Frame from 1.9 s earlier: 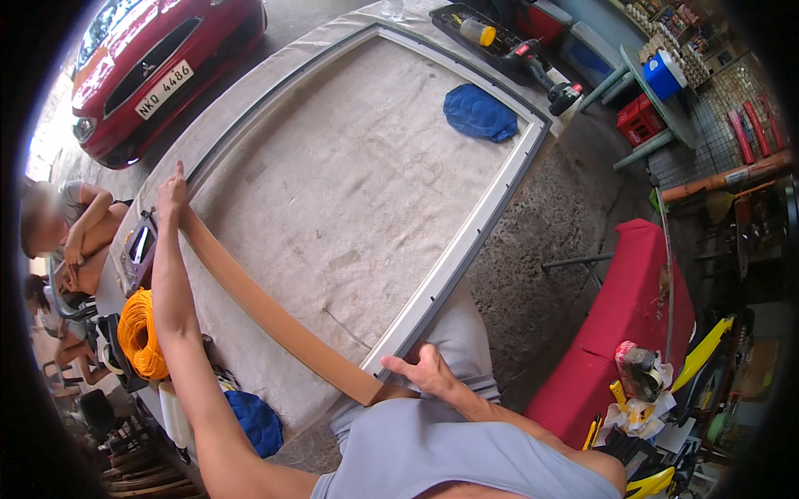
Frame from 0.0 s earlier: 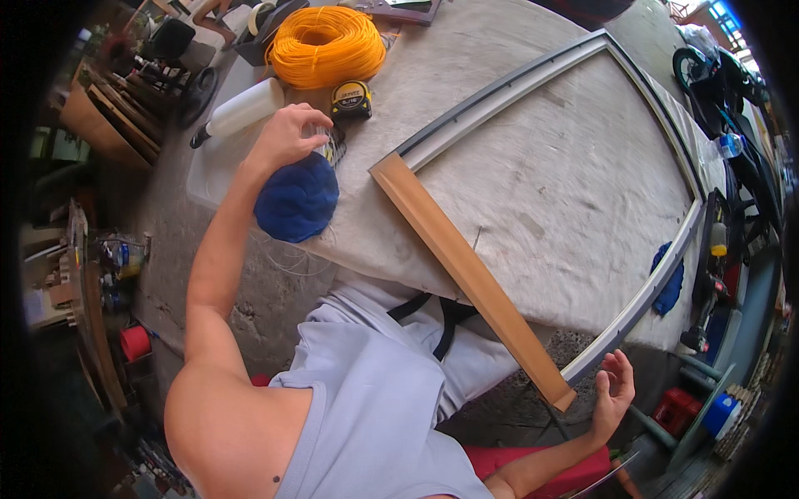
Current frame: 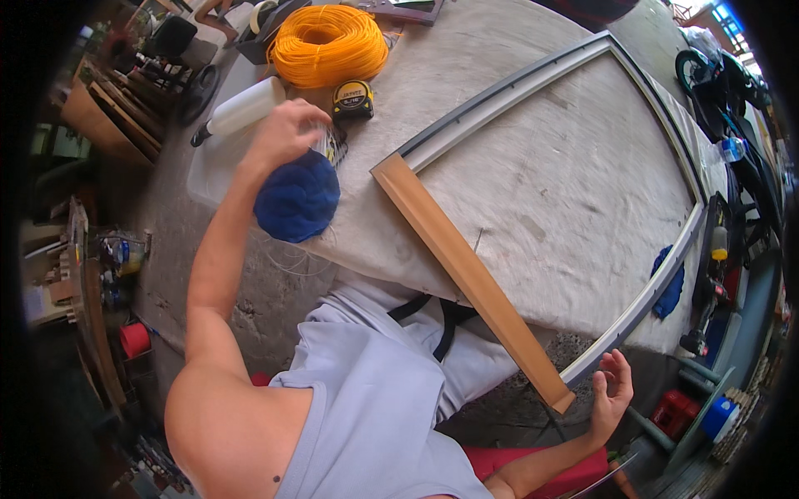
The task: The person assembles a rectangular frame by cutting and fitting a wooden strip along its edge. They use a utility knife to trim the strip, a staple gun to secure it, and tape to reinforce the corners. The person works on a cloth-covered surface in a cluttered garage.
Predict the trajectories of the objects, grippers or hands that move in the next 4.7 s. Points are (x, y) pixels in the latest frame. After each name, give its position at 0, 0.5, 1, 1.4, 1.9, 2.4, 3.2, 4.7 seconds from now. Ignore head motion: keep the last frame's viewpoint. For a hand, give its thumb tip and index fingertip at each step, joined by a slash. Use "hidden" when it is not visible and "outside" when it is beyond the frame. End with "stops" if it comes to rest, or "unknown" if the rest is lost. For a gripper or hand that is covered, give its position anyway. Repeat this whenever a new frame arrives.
yellow utility knife: outside outside outside outside outside (498, 488) (541, 418) (537, 415)
long strip of brown tape: (476, 277) (476, 277) (476, 277) (476, 277) (476, 277) (476, 277) (468, 294) (488, 320)
left hand: (313, 126)/(318, 114) (305, 59)/(306, 48) (460, 54)/(470, 41) (510, 86)/(517, 74) (444, 40)/(441, 31) (471, 51)/(477, 34) (557, 383)/(556, 376) (556, 384)/(556, 377)
right hand: (595, 375)/(614, 353) (577, 339)/(595, 314) (576, 397)/(589, 387) (499, 473)/(500, 476) outside (492, 488)/(505, 477) (531, 417)/(553, 408) (529, 416)/(549, 404)

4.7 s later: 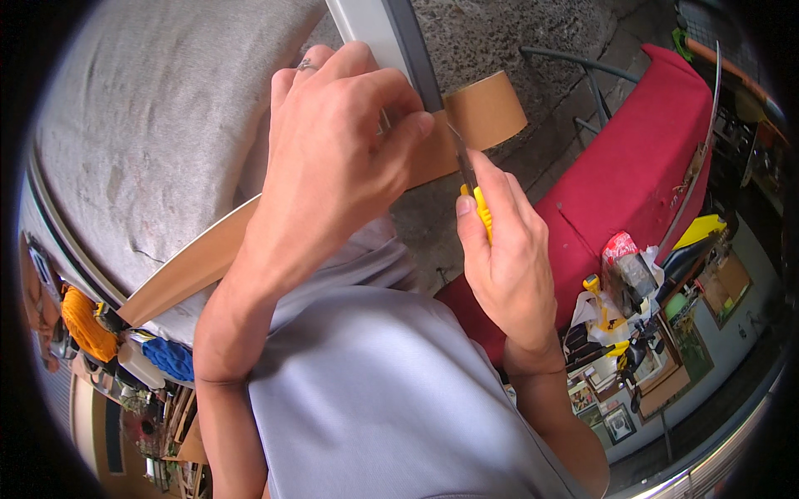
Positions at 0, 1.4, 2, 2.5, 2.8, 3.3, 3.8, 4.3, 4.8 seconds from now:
yellow utility knife: (473, 190) (609, 118) (729, 125) (81, 108) (562, 30) (530, 66) (522, 39) (518, 32) (525, 130)
roll of brown tape: (486, 111) (596, 39) (702, 62) (127, 32) (135, 31) stops
long strip of brown tape: (237, 237) (281, 180) (234, 191) (201, 220) (237, 186) (232, 186) (252, 152) (253, 151) (242, 164)
left hand: (416, 121)/(397, 115) (122, 251)/(95, 248) (128, 284)/(112, 274) (140, 296)/(133, 287) (128, 289)/(114, 276) (145, 310)/(139, 303) (242, 249)/(222, 227) (501, 158)/(485, 115) (417, 49)/(408, 30)
right hand: (464, 206)/(468, 148) (557, 69)/(628, 57) (711, 72)/(740, 73) (121, 65)/(95, 57) (520, 10)/outside (505, 61)/(513, 28) (491, 21)/outside (482, 7)/(519, 3) (503, 95)/(516, 85)

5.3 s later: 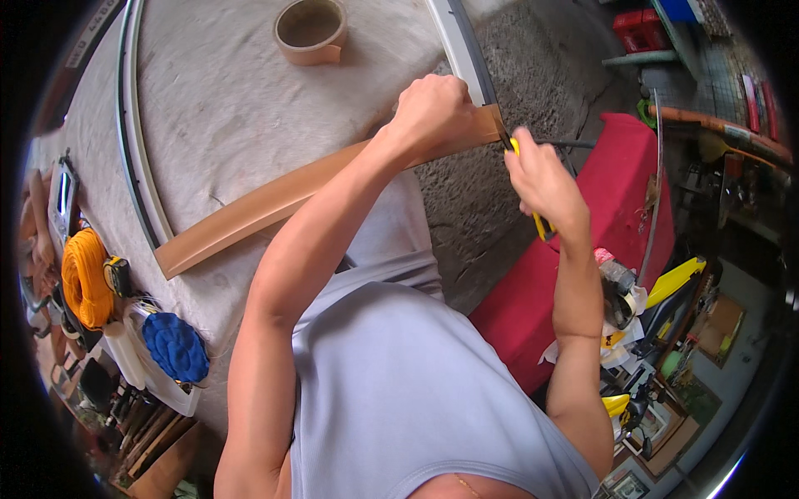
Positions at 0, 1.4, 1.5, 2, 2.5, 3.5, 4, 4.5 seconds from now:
yellow utility knife: (522, 168) (176, 302) (180, 306) (254, 257) (247, 85) stops
long strip of brown tape: (312, 178) (248, 215) (247, 216) (253, 214) (277, 209) (267, 221) (254, 226) (250, 234)
left hand: (465, 109)/(458, 104) (198, 227)/(204, 217) (199, 228)/(203, 218) (170, 191)/(172, 181) (281, 197)/(276, 186) (226, 238)/(229, 228) (189, 251)/(192, 243) (176, 261)/(180, 256)
right hand: (509, 149)/(518, 150) (154, 282)/(168, 291) (159, 284)/(171, 293) (250, 260)/(231, 252) (268, 152)/(261, 135) (327, 203)/(321, 182) (360, 174)/(355, 167) (382, 170)/(374, 168)

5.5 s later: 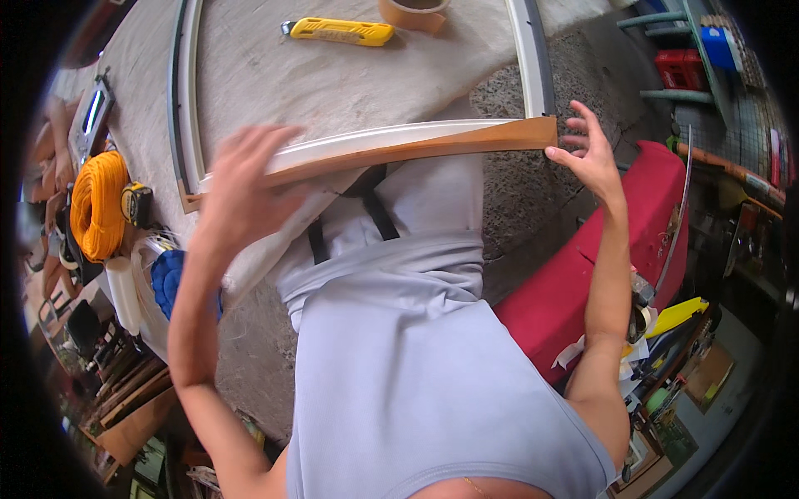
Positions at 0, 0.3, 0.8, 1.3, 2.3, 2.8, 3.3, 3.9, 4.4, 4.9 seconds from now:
long strip of brown tape: (372, 156) (361, 156) (393, 152) (392, 155) (367, 161) (307, 168) (309, 148) (286, 164) (283, 191) (286, 199)
left hand: (295, 189)/(299, 130) (467, 140)/(472, 127) (504, 138)/(505, 133) (499, 151)/(502, 139) (451, 152)/(450, 138) (406, 154)/(400, 130) (402, 129)/(392, 125) (331, 145)/(325, 135) (264, 197)/(255, 179) (234, 219)/(209, 191)
right hand: (549, 150)/(572, 105) (541, 152)/(554, 121) (542, 137)/(535, 132) (539, 143)/(536, 138) (531, 159)/(535, 131) (467, 147)/(457, 118) (423, 135)/(417, 102) (397, 137)/(388, 117) (343, 179)/(333, 155) (336, 194)/(335, 174)

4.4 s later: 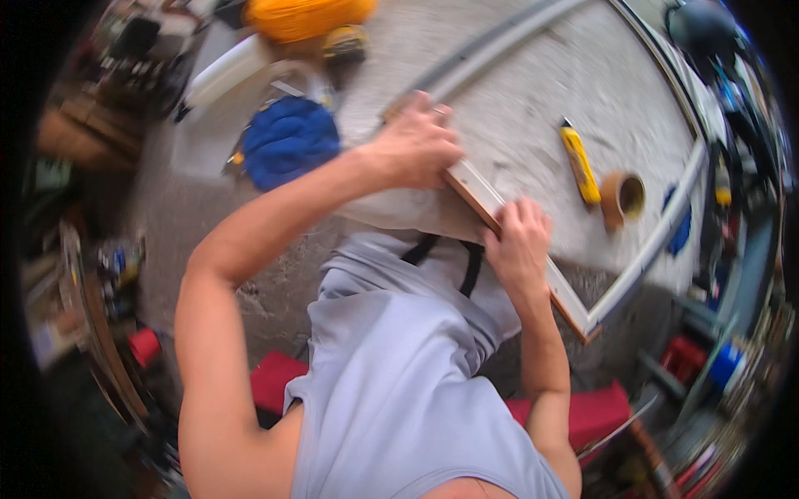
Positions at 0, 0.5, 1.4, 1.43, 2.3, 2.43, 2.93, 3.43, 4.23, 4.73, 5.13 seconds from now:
long strip of brown tape: (474, 206) (468, 224) (470, 233) (473, 234) (480, 243) (470, 224) (477, 216) (476, 217) (481, 238) (477, 235) (471, 229)
left hand: (430, 178)/(444, 164) (409, 167)/(432, 135) (513, 236)/(526, 220) (521, 246)/(534, 230) (563, 305)/(588, 280) (526, 257)/(553, 231) (403, 125)/(448, 96) (387, 102)/(433, 68) (487, 258)/(511, 228) (389, 122)/(401, 110) (399, 106)/(403, 98)
right hand: (485, 234)/(500, 217) (485, 242)/(502, 234) (568, 328)/(577, 322) (568, 328)/(576, 323) (569, 325)/(580, 319) (569, 327)/(581, 319) (572, 329)/(587, 323) (580, 327)/(589, 319) (523, 287)/(542, 272) (582, 330)/(591, 325) (586, 321)/(589, 321)

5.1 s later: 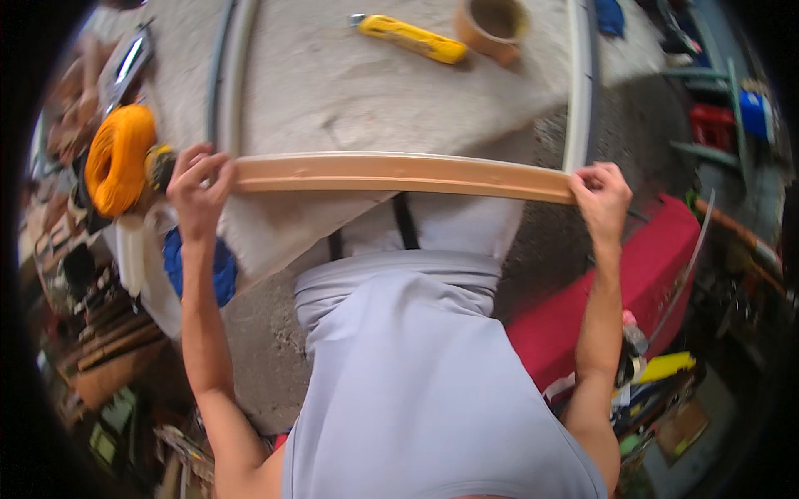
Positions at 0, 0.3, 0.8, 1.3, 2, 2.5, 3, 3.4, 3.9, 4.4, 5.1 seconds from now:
yellow utility knife: (411, 37) (411, 37) (401, 32) (584, 117) (603, 221) (588, 226) (591, 221) (643, 229) (477, 172) (237, 231) (221, 233)
left hand: (226, 164)/(222, 154) (226, 163)/(226, 154) (224, 157)/(222, 149) (254, 174)/(252, 167) (552, 204)/(554, 176) (550, 206)/(558, 178) (550, 204)/(557, 173) (548, 202)/(560, 174) (297, 147)/(282, 124) (230, 161)/(218, 139) (230, 163)/(219, 139)
right hand: (579, 177)/(583, 174) (581, 174)/(589, 170) (423, 53)/(423, 30) (578, 140)/(574, 113) (594, 245)/(606, 223) (583, 258)/(600, 226) (591, 251)/(601, 222) (631, 253)/(645, 229) (518, 192)/(476, 168) (227, 236)/(250, 185) (208, 231)/(247, 186)

